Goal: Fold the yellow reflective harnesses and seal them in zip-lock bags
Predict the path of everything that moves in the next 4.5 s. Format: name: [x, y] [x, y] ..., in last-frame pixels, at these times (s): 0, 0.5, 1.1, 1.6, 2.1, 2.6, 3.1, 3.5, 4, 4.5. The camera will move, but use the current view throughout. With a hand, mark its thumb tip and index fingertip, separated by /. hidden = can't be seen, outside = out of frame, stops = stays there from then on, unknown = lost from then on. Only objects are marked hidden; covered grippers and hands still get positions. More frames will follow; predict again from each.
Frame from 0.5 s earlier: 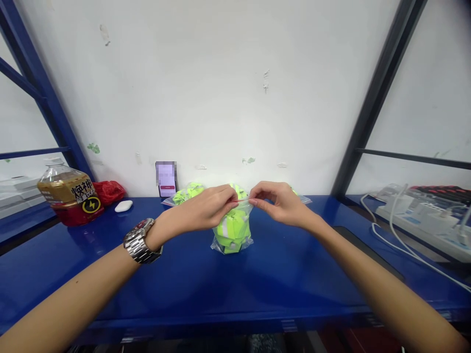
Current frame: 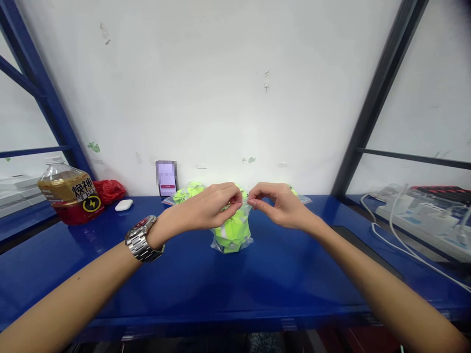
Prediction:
zip-lock bag with folded yellow harness: [232, 228] [231, 229] [231, 229] [230, 229] [231, 228] [228, 230] [230, 229] [237, 227] [251, 224] [253, 193]
left hand: [240, 205]/[238, 207] [237, 204]/[237, 208] [237, 205]/[236, 208] [228, 205]/[234, 209] [233, 200]/[230, 205] [229, 201]/[232, 208] [233, 199]/[226, 206] [227, 199]/[220, 205] [237, 206]/[230, 198] [224, 230]/[213, 232]
right hand: [251, 203]/[249, 205] [251, 202]/[249, 205] [249, 204]/[248, 206] [250, 205]/[247, 209] [253, 203]/[252, 206] [244, 205]/[244, 208] [244, 205]/[243, 206] [259, 202]/[254, 207] [258, 203]/[255, 197] [263, 205]/[263, 208]

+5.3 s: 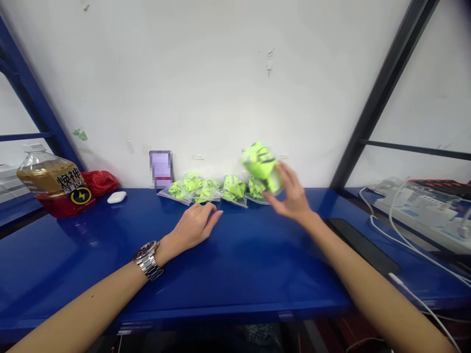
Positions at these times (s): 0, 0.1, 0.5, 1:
zip-lock bag with loosely packed yellow harness: [261, 167] [231, 203] [233, 209] [230, 210]
left hand: [219, 214]/[216, 214] [206, 205]/[206, 211] [226, 227]/[232, 204] [212, 206]/[210, 204]
right hand: [265, 193]/[274, 164] [248, 223]/[236, 197] [257, 213]/[245, 197] [241, 214]/[245, 219]

